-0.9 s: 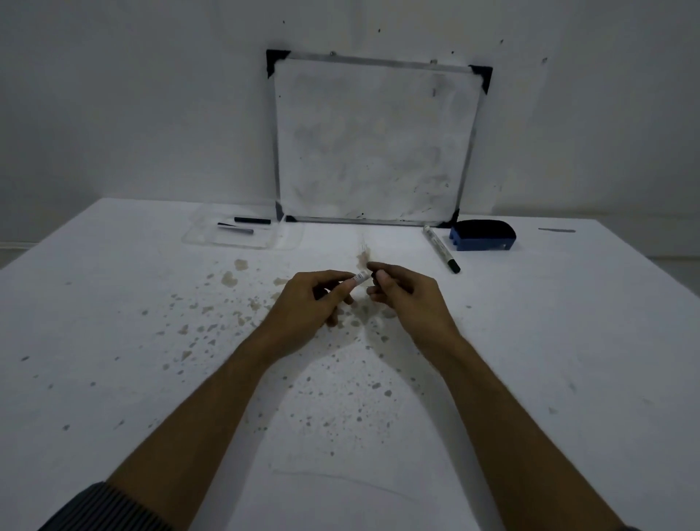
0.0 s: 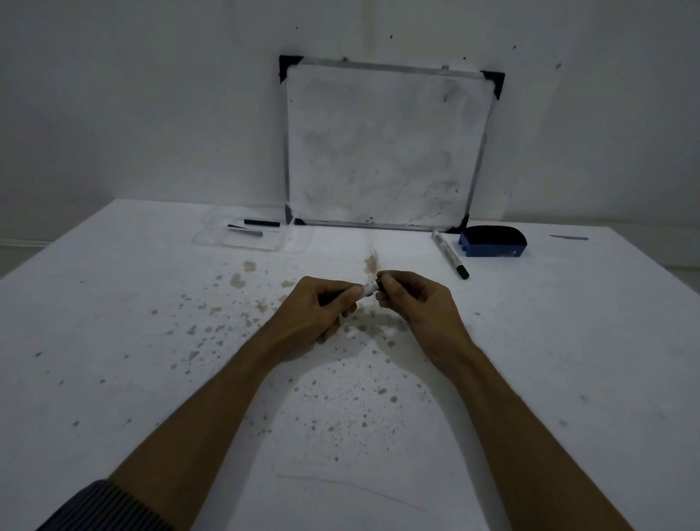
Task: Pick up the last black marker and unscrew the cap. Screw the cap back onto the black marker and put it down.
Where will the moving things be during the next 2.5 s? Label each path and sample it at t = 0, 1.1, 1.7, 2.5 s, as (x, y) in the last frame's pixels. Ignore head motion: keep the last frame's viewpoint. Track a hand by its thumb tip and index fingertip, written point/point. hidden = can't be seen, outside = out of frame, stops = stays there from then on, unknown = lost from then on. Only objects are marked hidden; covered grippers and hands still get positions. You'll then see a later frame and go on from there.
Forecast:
white marker with black cap: (359, 292) (383, 271) (454, 248) (443, 249)
left hand: (359, 286)/(371, 285) (374, 252)/(384, 256) (389, 275)/(377, 259) (388, 274)/(379, 260)
right hand: (387, 277)/(380, 271) (397, 287)/(407, 282) (468, 263)/(472, 264) (449, 260)/(461, 260)

